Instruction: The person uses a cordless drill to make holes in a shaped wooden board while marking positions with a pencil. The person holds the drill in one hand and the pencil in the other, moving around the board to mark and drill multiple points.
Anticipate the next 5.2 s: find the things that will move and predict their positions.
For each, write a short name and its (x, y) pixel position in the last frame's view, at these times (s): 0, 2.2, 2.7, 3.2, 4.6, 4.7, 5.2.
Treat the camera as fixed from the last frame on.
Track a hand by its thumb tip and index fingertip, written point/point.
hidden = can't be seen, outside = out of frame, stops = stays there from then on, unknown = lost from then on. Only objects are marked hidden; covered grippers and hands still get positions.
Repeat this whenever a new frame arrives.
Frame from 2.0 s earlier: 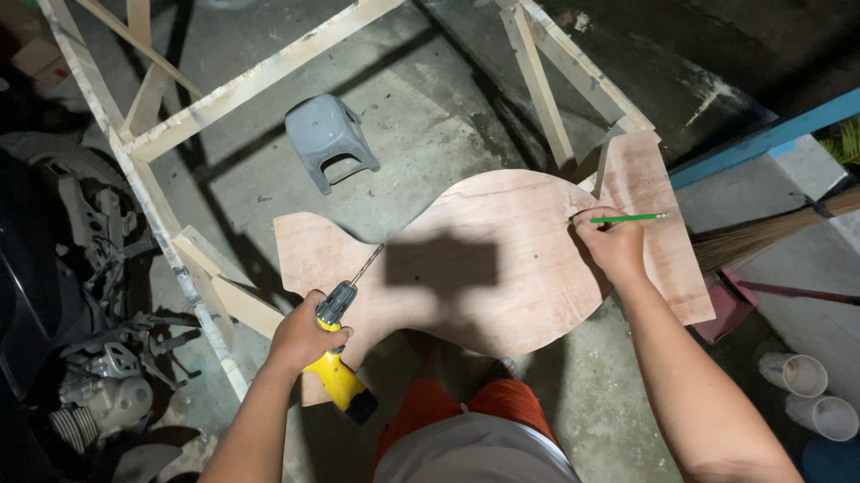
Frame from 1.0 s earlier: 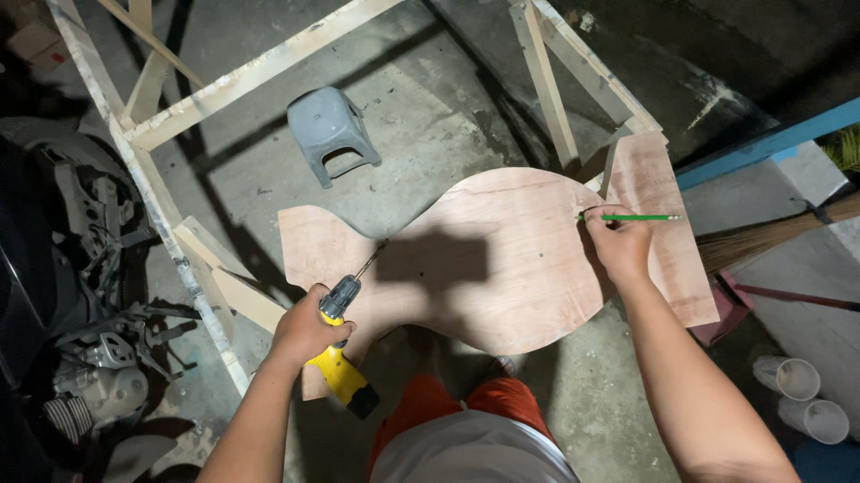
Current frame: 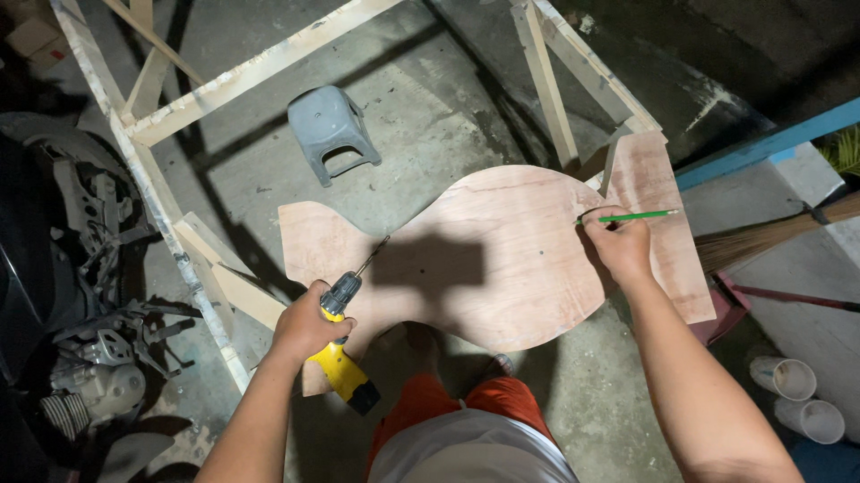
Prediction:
yellow cordless drill: (332, 343) (326, 324) (326, 330) (336, 331) (329, 340) stops
green pencil: (626, 217) hidden hidden (594, 482) (565, 221) stops
left hand: (352, 328)/(333, 300) (350, 319)/(329, 286) (350, 322)/(323, 293) (369, 321)/(327, 292) (349, 319)/(326, 301) (348, 320)/(324, 301) (354, 324)/(325, 303)

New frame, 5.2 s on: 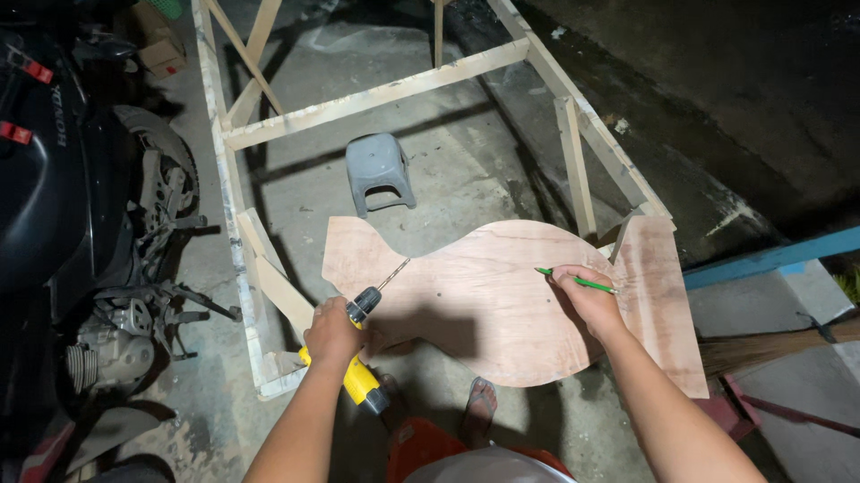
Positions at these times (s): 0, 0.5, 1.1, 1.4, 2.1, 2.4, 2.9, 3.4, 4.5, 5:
right hand: (557, 274)/(556, 267) (558, 276)/(557, 269) (560, 274)/(560, 267) (558, 276)/(558, 269) (559, 279)/(558, 274) (561, 289)/(558, 284) (562, 292)/(559, 286) (563, 297)/(559, 292) (566, 272)/(567, 261) (566, 275)/(565, 266)

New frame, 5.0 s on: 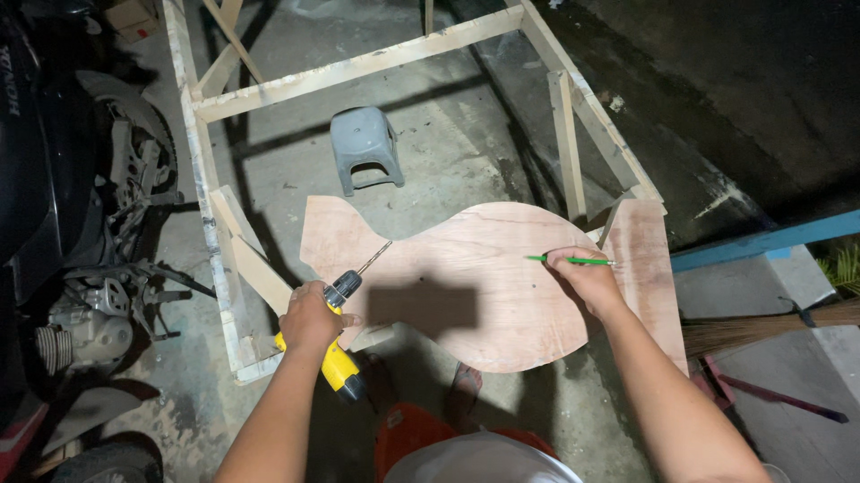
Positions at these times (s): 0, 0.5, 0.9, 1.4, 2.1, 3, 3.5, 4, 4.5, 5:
green pencil: (571, 260) (572, 257) (572, 258) (571, 266) (571, 274) (571, 280) (571, 276) (573, 246) (572, 252) (571, 252)
left hand: (354, 324)/(327, 295) (353, 323)/(328, 294) (350, 323)/(328, 295) (352, 323)/(327, 295) (341, 318)/(324, 296) (337, 319)/(325, 297) (339, 320)/(325, 297) (352, 322)/(327, 296) stops
right hand: (552, 257)/(552, 248) (552, 257)/(551, 249) (552, 258)/(551, 250) (551, 270)/(548, 263) (551, 286)/(548, 278) (554, 292)/(550, 285) (550, 285)/(549, 278) (553, 244)/(554, 237) (551, 249)/(549, 241) (550, 255)/(547, 247)

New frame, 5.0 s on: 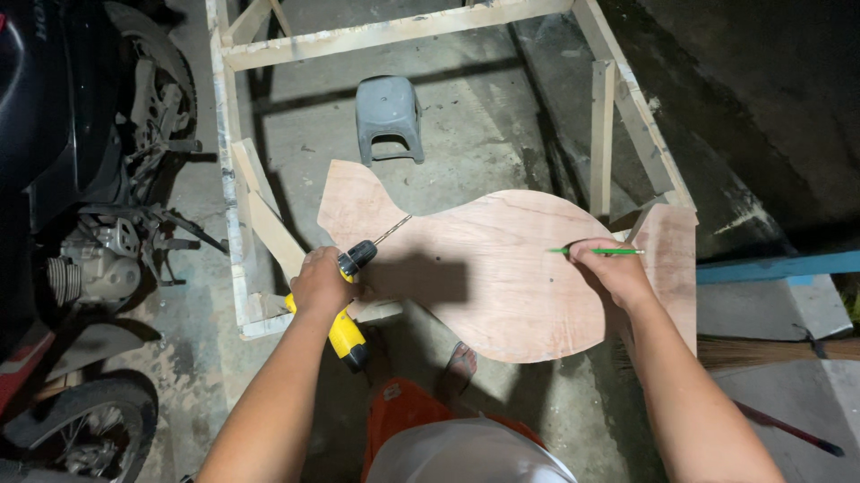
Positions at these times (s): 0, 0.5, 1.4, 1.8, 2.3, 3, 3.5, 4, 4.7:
green pencil: (595, 251) (590, 259) (587, 277) (593, 288) (595, 294) (605, 304) (597, 302) (590, 274) (598, 240)
right hand: (574, 250)/(572, 242) (569, 262)/(567, 256) (569, 287)/(565, 281) (574, 299)/(571, 292) (577, 306)/(574, 299) (584, 305)/(577, 295) (575, 303)/(567, 296) (570, 274)/(564, 267) (575, 237)/(573, 228)

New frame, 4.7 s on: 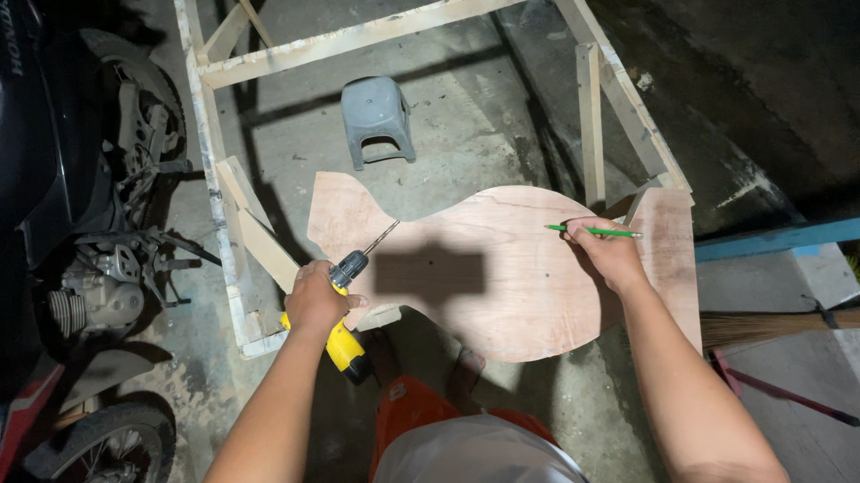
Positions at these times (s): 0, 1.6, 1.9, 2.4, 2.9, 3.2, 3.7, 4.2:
green pencil: (593, 231) hidden outside outside outside outside outside outside

